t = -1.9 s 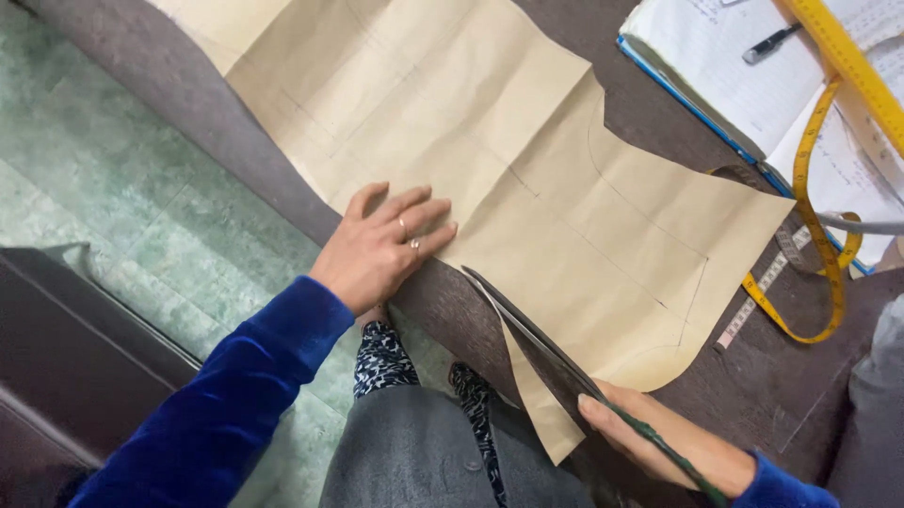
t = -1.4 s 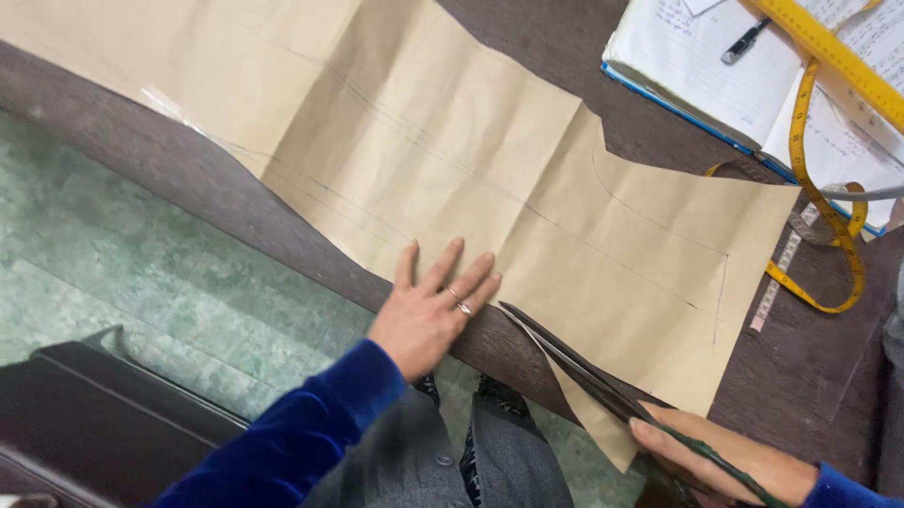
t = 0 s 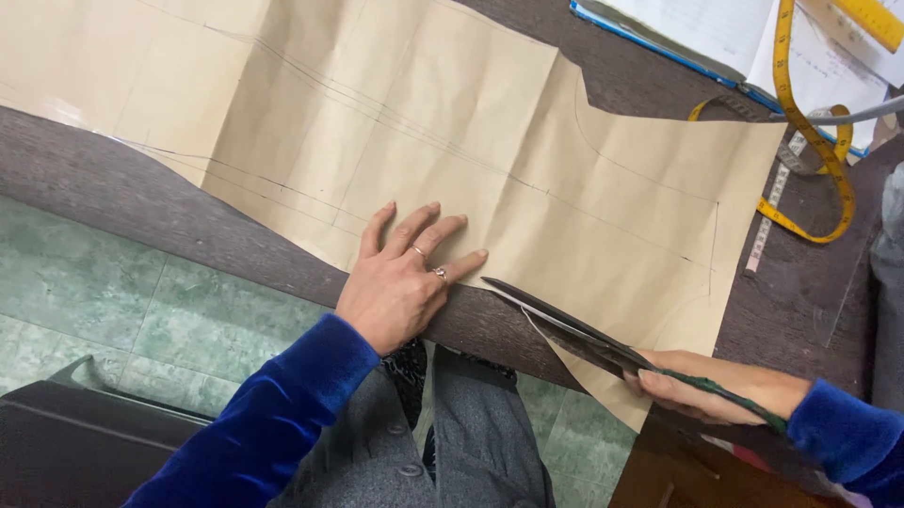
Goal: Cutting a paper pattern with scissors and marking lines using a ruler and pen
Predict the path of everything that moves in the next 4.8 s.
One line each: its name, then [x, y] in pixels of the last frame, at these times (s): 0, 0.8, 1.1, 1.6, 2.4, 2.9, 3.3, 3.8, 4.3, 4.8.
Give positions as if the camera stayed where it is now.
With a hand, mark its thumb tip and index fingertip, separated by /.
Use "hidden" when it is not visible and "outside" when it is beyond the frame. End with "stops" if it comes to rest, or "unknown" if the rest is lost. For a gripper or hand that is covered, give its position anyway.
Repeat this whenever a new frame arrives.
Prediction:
large green-handled scissors: [629, 364] [632, 360] [628, 365] [626, 359] [606, 352] stops
large brown paper pattern: [381, 134] [399, 151] [399, 151] [399, 151] [399, 151] [399, 151] [399, 151] [399, 151] [394, 153] [393, 155]
small brown paper offcut: [607, 388] [607, 388] [604, 387] [585, 399] hidden hidden hidden hidden hidden hidden
left hand: [446, 280]/[483, 254] [460, 283]/[478, 262] [532, 317]/[549, 318] [521, 346]/[515, 344] [522, 350]/[517, 344] [522, 349]/[516, 344] [522, 348]/[517, 344] [523, 367]/[515, 346] [419, 263]/[420, 240] [418, 266]/[418, 241]
right hand: [645, 379]/[634, 400] [648, 377]/[639, 413] [644, 383]/[637, 415] [642, 379]/[633, 404] [609, 380]/[619, 389] [604, 382]/[607, 387] [601, 381]/[610, 388] [600, 378]/[593, 383] [603, 374]/[582, 376] [603, 376]/[601, 388]

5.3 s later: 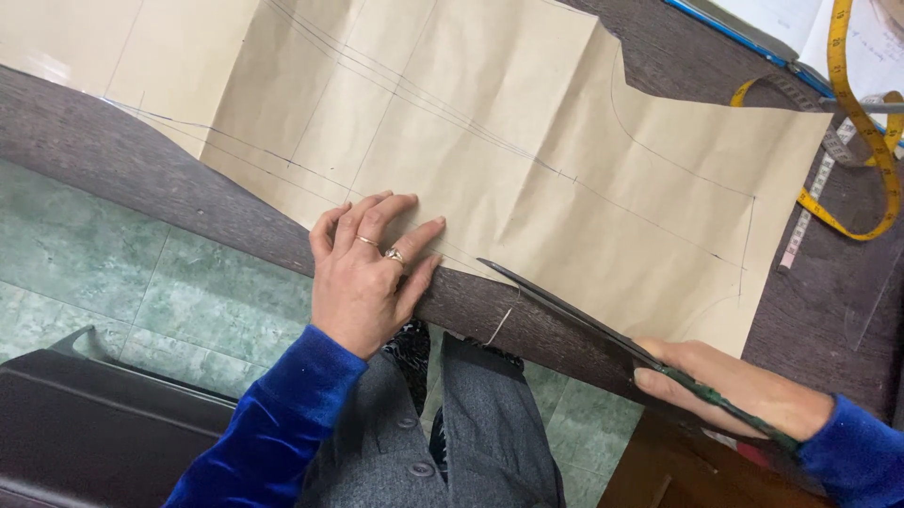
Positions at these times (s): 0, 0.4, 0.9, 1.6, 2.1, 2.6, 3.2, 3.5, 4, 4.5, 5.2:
large green-handled scissors: [631, 349] [612, 337] [612, 337] [595, 327] [595, 324] [584, 319] [568, 310] [560, 306] [563, 308] [564, 305] [542, 289]
large brown paper pattern: [410, 127] [406, 123] [408, 122] [400, 114] [398, 117] [389, 112] [383, 104] [380, 105] [381, 105] [368, 95] [352, 83]
left hand: [436, 251]/[439, 222] [437, 254]/[426, 212] [436, 254]/[424, 212] [394, 240]/[369, 189] [393, 241]/[370, 190] [379, 231]/[370, 188] [392, 249]/[368, 190] [389, 250]/[362, 191] [387, 247]/[361, 190] [351, 231]/[312, 145] [354, 233]/[314, 143]
right hand: [634, 378]/[595, 369] [611, 366]/[566, 344] [608, 363]/[594, 372] [591, 354]/[558, 342] [591, 350]/[587, 360] [585, 345]/[535, 327] [566, 338]/[520, 317] [558, 335]/[520, 324] [558, 333]/[541, 346] [559, 331]/[515, 313] [534, 312]/[519, 322]

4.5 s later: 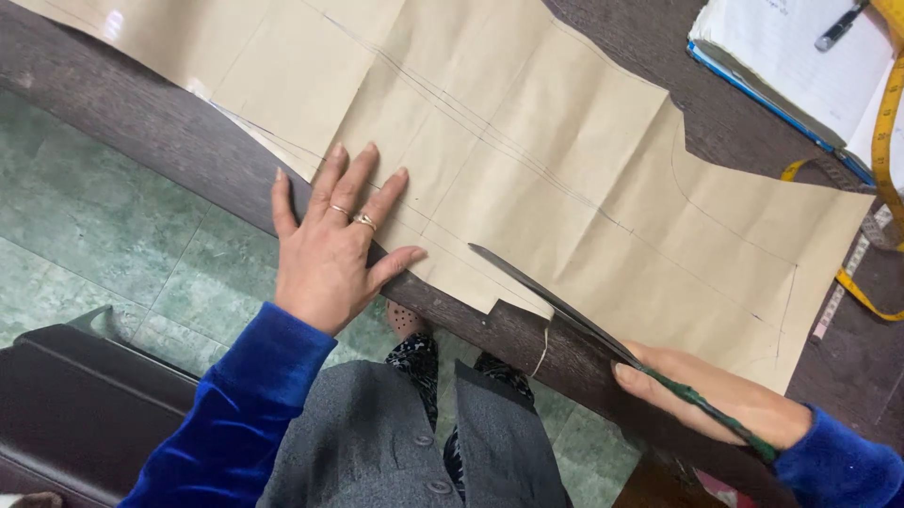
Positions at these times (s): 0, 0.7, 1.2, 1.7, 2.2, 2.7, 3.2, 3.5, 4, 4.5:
large green-handled scissors: [619, 350] [595, 332] [588, 325] [582, 318] [580, 316] [561, 299] [560, 297] [543, 287] stops
large brown paper pattern: [452, 134] [439, 122] [436, 119] [429, 118] [409, 104] [405, 103] [402, 101] [399, 102] [397, 102] [386, 92]
left hand: [424, 256]/[402, 175] [425, 259]/[405, 174] [425, 259]/[405, 174] [425, 259]/[403, 174] [358, 207]/[335, 131] [363, 214]/[344, 135] [362, 214]/[330, 126] stops
right hand: [616, 376]/[565, 351] [589, 354]/[565, 360] [584, 347]/[574, 361] [576, 339]/[574, 359] [577, 337]/[567, 351] [556, 321]/[531, 321] [554, 319]/[558, 338] [538, 309]/[536, 325] [537, 305]/[550, 324] [533, 313]/[559, 327]

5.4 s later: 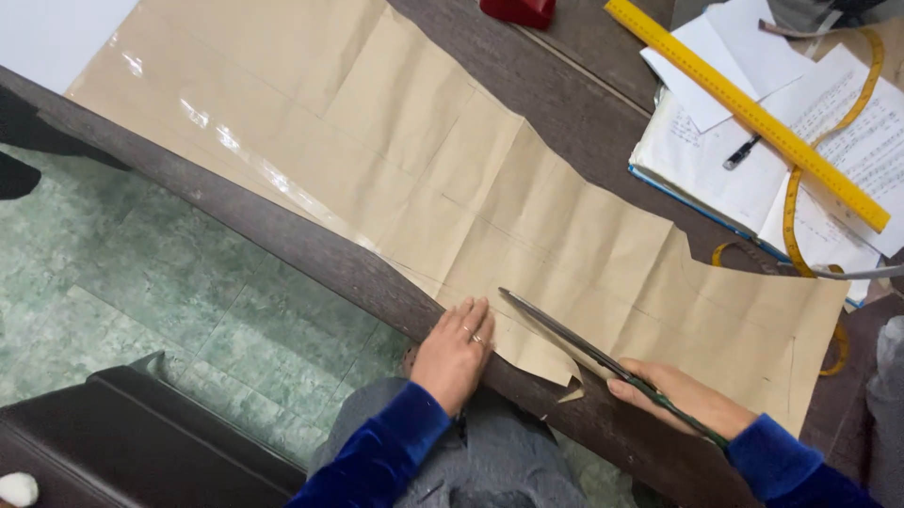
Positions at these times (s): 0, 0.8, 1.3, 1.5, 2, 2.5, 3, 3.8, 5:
large green-handled scissors: [610, 365] [567, 349] [551, 344] [562, 348] [604, 384] [610, 378] [672, 409] [626, 384] [568, 350]
large brown paper pattern: [445, 205] [444, 197] [448, 192] [436, 191] [436, 197] [451, 211] [458, 218] [457, 215] [452, 222]
left hand: [491, 341]/[491, 313] [461, 308]/[461, 288] [446, 316]/[455, 291] [439, 314]/[449, 291] [435, 329]/[450, 298] [443, 324]/[450, 296] [445, 313]/[449, 297] [485, 326]/[492, 334] [434, 311]/[436, 297]

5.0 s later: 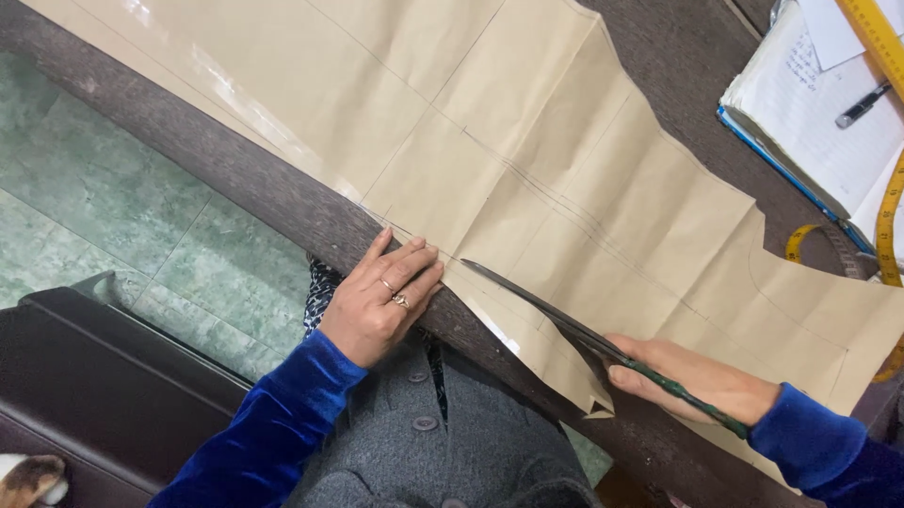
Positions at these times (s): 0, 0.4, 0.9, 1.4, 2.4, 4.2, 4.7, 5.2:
large green-handled scissors: [605, 347] [603, 346] [599, 343] [600, 345] [615, 347] [686, 228] [691, 240] [691, 240]
yellow ruler: [876, 40] [876, 40] [876, 40] [876, 40] [876, 40] [876, 40] [876, 40] outside
black pen: [862, 106] [862, 106] [862, 106] [862, 106] [862, 106] [862, 106] [862, 106] [887, 62]
large brown paper pattern: [473, 162] [474, 161] [462, 149] [454, 144] [462, 147] [439, 112] stops
left hand: [436, 286]/[442, 269] [436, 291]/[443, 273] [384, 267]/[393, 241] [385, 265]/[391, 243] [429, 291]/[444, 267] unknown
right hand: [608, 375]/[584, 369] [607, 373]/[585, 369] [606, 374]/[582, 368] [609, 374]/[575, 349] [626, 373]/[615, 389] [709, 259]/[731, 227] [869, 117]/[874, 91] outside/[892, 58]

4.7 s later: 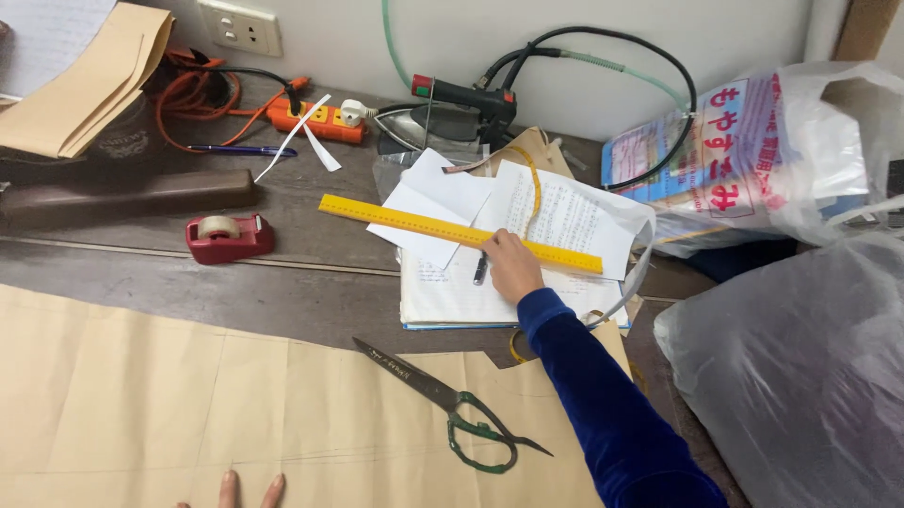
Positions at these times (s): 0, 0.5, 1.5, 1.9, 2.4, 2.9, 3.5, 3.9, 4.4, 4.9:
yellow ruler: [460, 234] [463, 242] [261, 342] [19, 452] outside outside outside outside outside outside
black pen: [482, 265] [457, 259] [387, 373] [82, 493] outside outside outside outside outside outside
right hand: [495, 263]/[486, 252] [470, 260]/[460, 254] [372, 397]/[372, 383] outside outside outside outside outside outside outside

